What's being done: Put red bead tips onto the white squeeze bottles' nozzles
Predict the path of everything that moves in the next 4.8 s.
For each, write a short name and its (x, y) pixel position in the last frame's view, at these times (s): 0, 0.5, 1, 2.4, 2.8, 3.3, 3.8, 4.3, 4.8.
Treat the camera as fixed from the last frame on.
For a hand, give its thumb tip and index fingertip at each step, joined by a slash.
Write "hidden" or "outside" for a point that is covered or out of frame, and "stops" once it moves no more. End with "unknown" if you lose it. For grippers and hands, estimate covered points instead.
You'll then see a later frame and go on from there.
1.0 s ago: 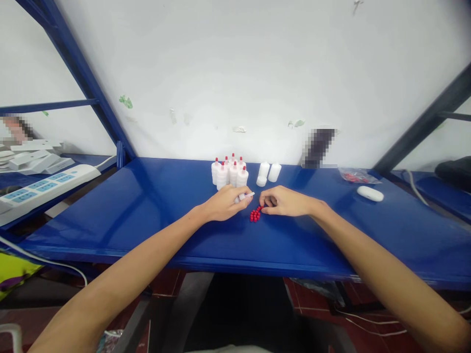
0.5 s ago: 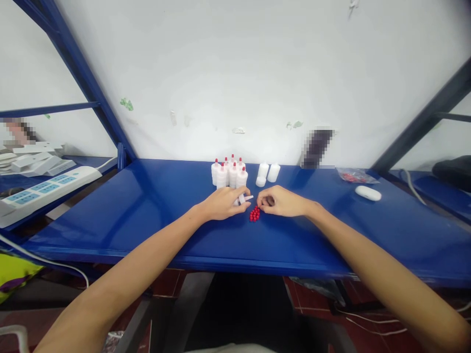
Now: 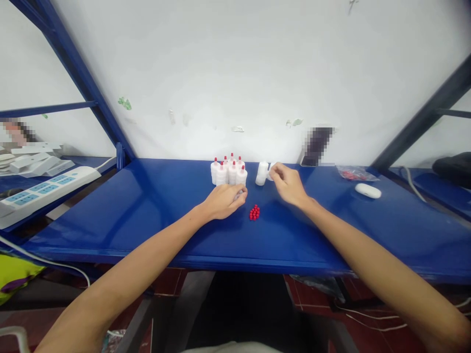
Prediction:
left hand: (245, 195)/(247, 194) (248, 196)/(252, 192) (252, 201)/(254, 194) (248, 195)/(246, 194) (243, 194)/(247, 188) (246, 200)/(247, 195) (247, 201)/(248, 195) (246, 192)/(247, 176) (246, 194)/(245, 202)
right hand: (270, 175)/(270, 180) (267, 172)/(267, 174) (264, 172)/(265, 171) (245, 188)/(252, 194) (255, 176)/(264, 189) (262, 208)/(259, 206) (260, 207)/(259, 208) (260, 175)/(261, 182) (261, 168)/(263, 173)

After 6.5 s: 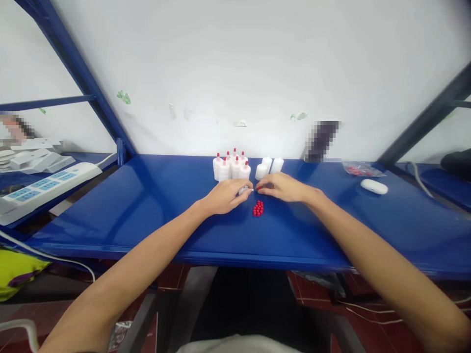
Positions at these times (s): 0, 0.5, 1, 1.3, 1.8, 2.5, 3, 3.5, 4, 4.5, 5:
white squeeze bottle: (242, 190) (241, 193) (241, 193) (242, 193) (243, 185) (265, 164) stops
white squeeze bottle: (245, 172) (245, 172) (245, 172) (245, 172) (245, 172) (243, 181) (242, 186) (243, 185) (247, 187) (245, 185) (245, 182)
left hand: (251, 192)/(253, 192) (250, 193)/(251, 194) (250, 194)/(251, 195) (250, 194)/(251, 195) (254, 190)/(253, 166) (248, 179)/(245, 170) (247, 185)/(243, 179) (248, 187)/(249, 177) (254, 193)/(254, 186) (248, 191)/(253, 183) (249, 187)/(249, 188)
right hand: (259, 193)/(257, 194) (259, 196)/(265, 202) (262, 199)/(268, 203) (261, 194)/(267, 202) (254, 179)/(257, 185) (270, 154)/(272, 159) (269, 161)/(273, 171) (261, 189)/(251, 178) (252, 181)/(256, 185) (251, 179)/(255, 191) (258, 170)/(264, 183)

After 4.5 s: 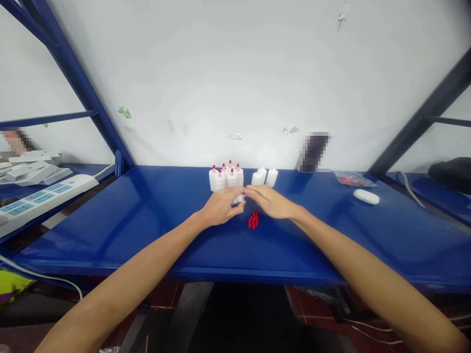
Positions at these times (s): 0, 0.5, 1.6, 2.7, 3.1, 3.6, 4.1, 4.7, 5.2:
left hand: (243, 203)/(248, 194) (243, 198)/(244, 200) (243, 206)/(245, 201) (244, 199)/(242, 207) (240, 206)/(242, 204) (241, 207)/(245, 207) (240, 202)/(243, 196) (240, 202)/(244, 189) (248, 206)/(247, 186)
right hand: (245, 191)/(249, 203) (252, 182)/(258, 195) (258, 214)/(255, 215) (267, 185)/(269, 189) (249, 196)/(252, 197) (242, 202)/(248, 209) (261, 193)/(270, 198) (264, 215)/(264, 214) (245, 198)/(247, 205)

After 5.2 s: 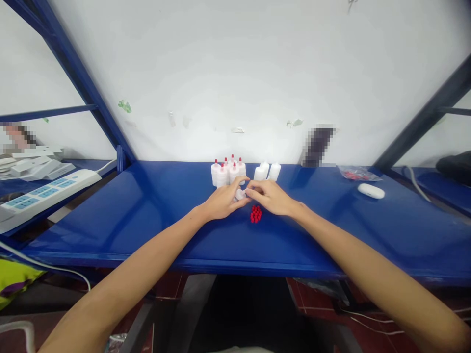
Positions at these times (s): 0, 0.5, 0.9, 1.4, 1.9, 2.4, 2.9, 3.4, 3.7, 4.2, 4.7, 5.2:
left hand: (251, 200)/(250, 180) (250, 195)/(250, 194) (246, 194)/(250, 194) (246, 200)/(242, 200) (246, 198)/(243, 202) (249, 200)/(242, 202) (246, 200)/(242, 200) (244, 195)/(243, 193) (246, 197)/(238, 209) (239, 194)/(243, 202) (253, 197)/(251, 197) (246, 192)/(247, 195)
right hand: (248, 191)/(250, 199) (276, 171)/(276, 178) (273, 173)/(274, 180) (242, 195)/(249, 197) (245, 190)/(252, 198) (258, 203)/(258, 203) (261, 203)/(256, 205) (261, 175)/(263, 184) (275, 164)/(278, 171) (261, 178)/(264, 185) (248, 191)/(252, 195) (257, 182)/(266, 192)

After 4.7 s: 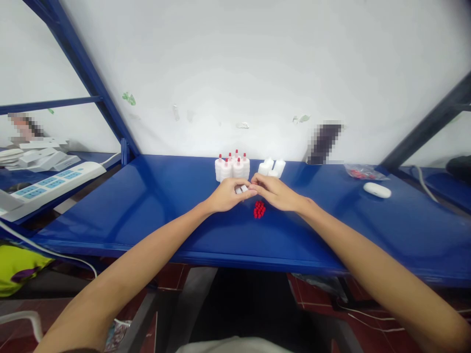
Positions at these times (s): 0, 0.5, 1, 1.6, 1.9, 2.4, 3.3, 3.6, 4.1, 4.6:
left hand: (256, 193)/(254, 193) (250, 188)/(250, 191) (246, 190)/(244, 197) (252, 186)/(249, 195) (250, 185)/(248, 200) (249, 191)/(248, 197) (247, 182)/(243, 195) (245, 185)/(242, 194) stops
right hand: (251, 186)/(255, 191) (261, 178)/(269, 188) (265, 203)/(260, 202) (250, 187)/(256, 195) (281, 162)/(284, 170) (278, 164)/(279, 169) (254, 180)/(261, 192) (262, 188)/(271, 192) (266, 200)/(261, 198) (263, 196)/(265, 201)

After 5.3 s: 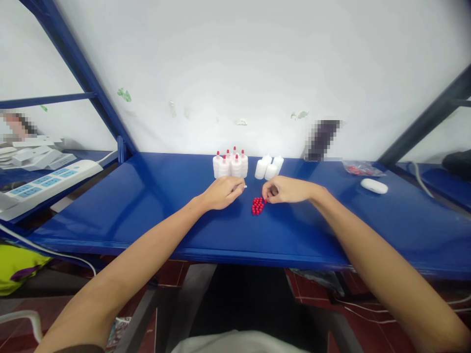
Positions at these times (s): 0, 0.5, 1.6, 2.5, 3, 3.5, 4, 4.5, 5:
white squeeze bottle: (237, 187) (241, 188) (272, 170) stops
white squeeze bottle: (224, 170) (224, 170) (223, 172) (230, 181) (238, 180) (241, 186) (240, 186) stops
red bead tip: hidden hidden hidden (232, 166) (245, 172) (251, 180) (250, 179) (257, 189) (264, 199)
left hand: (244, 186)/(241, 194) (248, 191)/(250, 190) (219, 160)/(220, 163) (235, 174)/(230, 171) (246, 186)/(247, 178) (250, 190)/(249, 183) (246, 189)/(250, 184) (244, 190)/(246, 183) (244, 188)/(246, 184)
right hand: (269, 203)/(266, 203) (257, 191)/(263, 195) (277, 159)/(279, 162) (289, 157)/(288, 156) (285, 157)/(282, 157) (255, 178)/(259, 177) (251, 179)/(257, 189) (265, 193)/(266, 195) (265, 203)/(272, 205)

